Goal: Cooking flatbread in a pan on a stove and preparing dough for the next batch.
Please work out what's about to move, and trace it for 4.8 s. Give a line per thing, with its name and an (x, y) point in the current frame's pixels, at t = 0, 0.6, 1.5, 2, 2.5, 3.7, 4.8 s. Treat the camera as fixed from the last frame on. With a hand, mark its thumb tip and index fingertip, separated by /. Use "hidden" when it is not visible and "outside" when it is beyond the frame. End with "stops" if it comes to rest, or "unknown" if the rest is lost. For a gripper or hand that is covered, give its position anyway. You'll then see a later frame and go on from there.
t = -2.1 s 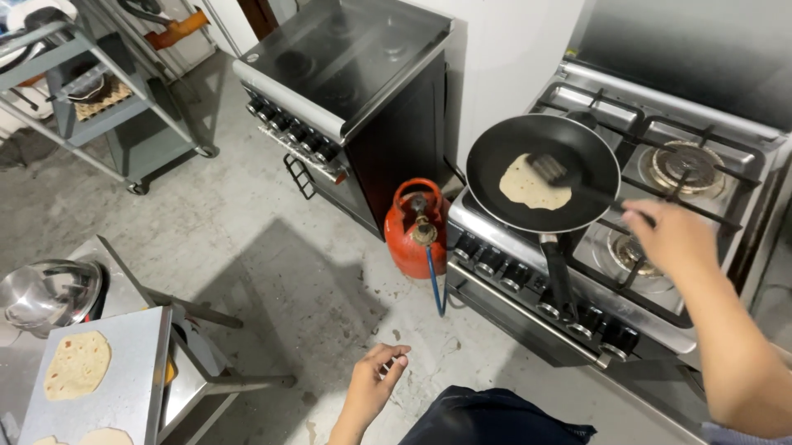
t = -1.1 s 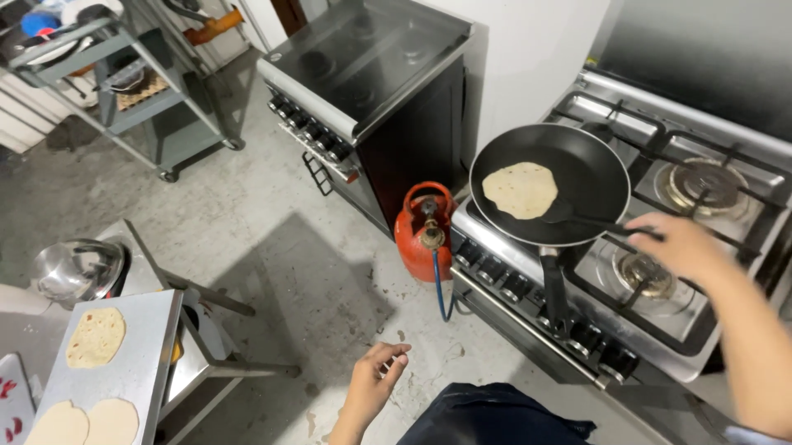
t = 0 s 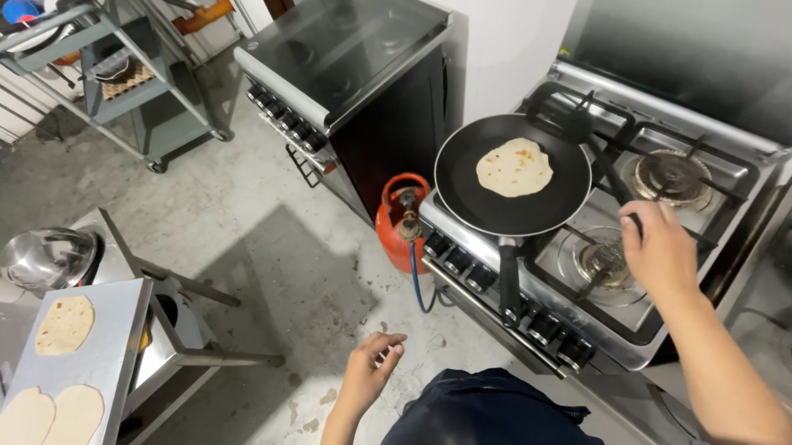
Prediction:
black slotted spatula: (600, 158) (608, 172) (519, 185) (558, 205) (473, 209) (131, 262) (102, 330)
browned flatbread: (514, 168) (514, 168) (467, 162) (490, 169) (374, 189) (51, 306) (51, 306)
pale round of flatbread dough: (25, 418) (25, 418) (25, 418) (25, 418) (25, 418) (25, 418) (61, 395)
left hand: (401, 348)/(404, 339) (401, 351)/(403, 342) (395, 356)/(398, 348) (403, 354)/(405, 345) (354, 347)/(357, 337) (144, 394)/(146, 388) (63, 400)/(62, 402)
right hand: (623, 220)/(624, 210) (629, 205)/(631, 184) (550, 201)/(549, 188) (605, 228)/(599, 210) (533, 223)/(527, 205) (154, 260)/(151, 246) (143, 328)/(140, 315)

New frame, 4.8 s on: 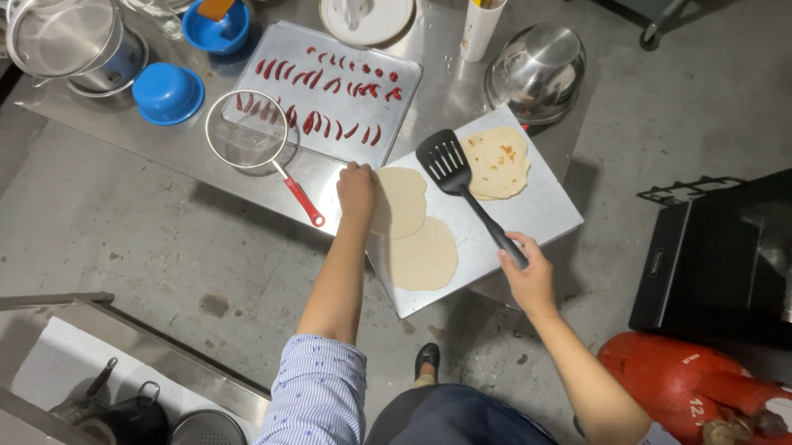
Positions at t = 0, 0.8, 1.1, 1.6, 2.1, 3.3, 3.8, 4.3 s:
pale round of flatbread dough: (395, 201) (401, 203) (415, 212) (546, 308) outside outside outside outside
left hand: (370, 176)/(367, 175) (386, 166)/(388, 169) (423, 186)/(417, 180) (533, 265)/(530, 251) outside outside outside outside
right hand: (501, 252)/(510, 236) (485, 254)/(488, 231) (468, 235)/(473, 204) (559, 279)/(546, 278) outside outside outside outside

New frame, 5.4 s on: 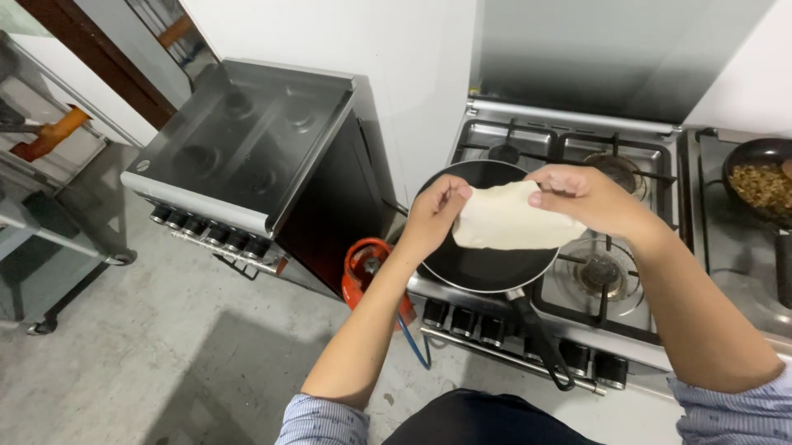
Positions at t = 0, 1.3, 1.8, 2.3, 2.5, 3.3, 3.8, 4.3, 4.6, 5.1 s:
pale round of flatbread dough: (514, 216) (480, 231) (484, 234) (481, 236) (482, 238) (481, 231) (481, 231) (482, 225) stops
left hand: (469, 191)/(470, 195) (448, 206)/(448, 199) (464, 220)/(474, 208) (463, 215)/(470, 205) (459, 214)/(466, 204) (451, 254)/(452, 260) (442, 242)/(448, 244) (354, 341)/(367, 326) (336, 371)/(345, 352) outside
right hand: (532, 200)/(520, 190) (511, 196)/(499, 189) (504, 212)/(495, 212) (494, 214)/(488, 209) (501, 211)/(494, 210) (506, 262)/(494, 270) (526, 239)/(514, 245) (520, 291)/(506, 279) (451, 337)/(449, 326) (375, 337)/(379, 331)

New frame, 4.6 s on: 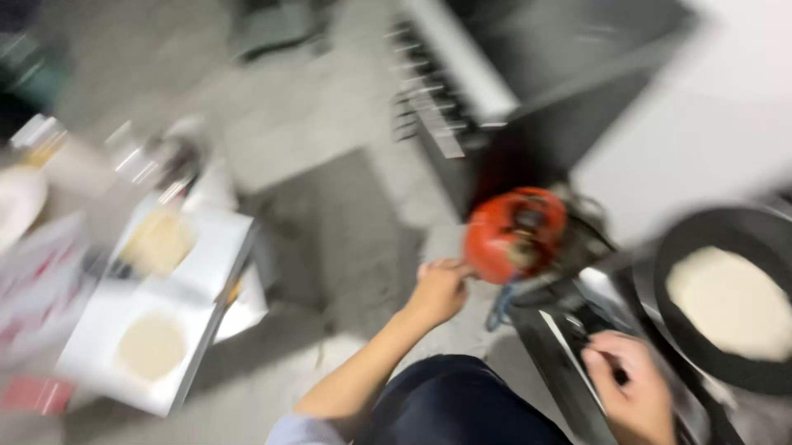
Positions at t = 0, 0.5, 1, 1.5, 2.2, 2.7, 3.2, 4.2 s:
black slotted spatula: hidden (133, 283) (161, 282) (429, 223) outside outside outside outside
left hand: (455, 288)/(474, 280) (233, 279)/(214, 274) (206, 286)/(201, 296) (426, 298)/(427, 297) outside (625, 442)/(620, 435) (552, 436)/(549, 425) outside/(573, 433)
right hand: (595, 352)/(600, 341) (497, 286)/(505, 284) (496, 316)/(493, 294) (507, 360)/(504, 337) outside outside outside outside

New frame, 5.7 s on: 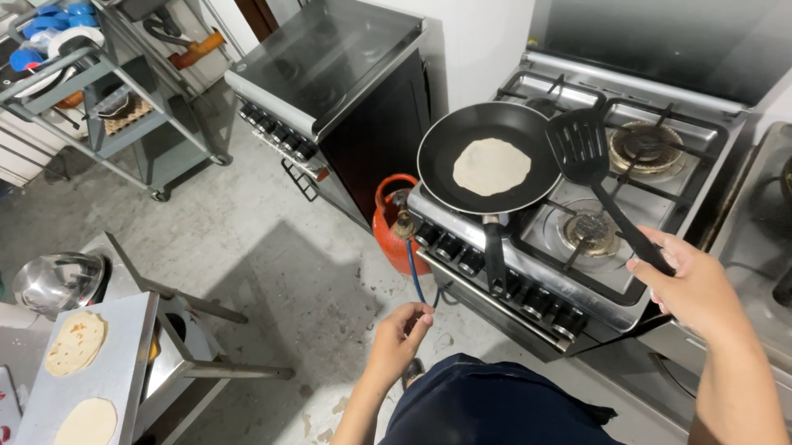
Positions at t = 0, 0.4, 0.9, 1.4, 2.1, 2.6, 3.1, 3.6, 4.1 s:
black slotted spatula: (603, 195) (603, 189) (596, 169) (582, 159) (566, 166) (561, 186) (527, 198) (564, 188) (567, 197)
left hand: (430, 318)/(430, 313) (431, 313)/(430, 308) (426, 304)/(425, 301) (405, 293)/(407, 291) (362, 290)/(365, 288) stops
right hand: (629, 265)/(634, 232) (630, 261)/(634, 227) (618, 220)/(629, 192) (599, 201)/(611, 173) (582, 207)/(597, 187) (574, 227)/(594, 217) (548, 235)/(562, 220) (577, 229)/(597, 217) (583, 238)/(602, 228)

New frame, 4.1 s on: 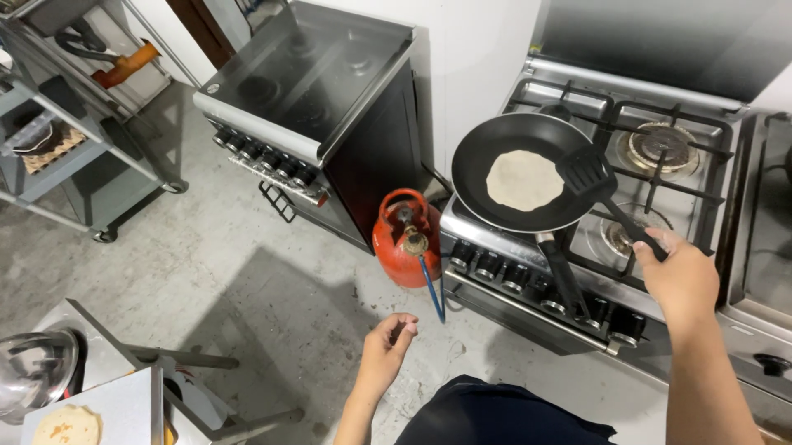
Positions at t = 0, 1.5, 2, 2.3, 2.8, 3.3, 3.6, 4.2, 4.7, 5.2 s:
black slotted spatula: (610, 205) (609, 207) (621, 198) (635, 188) (628, 175) (592, 208) (550, 196) (567, 187) (598, 173) (605, 180)
pale round of flatbread dough: (525, 180) (525, 180) (525, 180) (525, 180) (525, 180) (525, 180) (500, 169) (524, 157) (527, 180) (527, 180)
right hand: (637, 246)/(651, 233) (635, 246)/(648, 233) (644, 236)/(657, 225) (654, 213)/(664, 200) (656, 184)/(665, 179) (620, 216)/(622, 210) (571, 209)/(577, 199) (583, 205)/(589, 195) (618, 222)/(620, 208) (631, 225)/(641, 213)

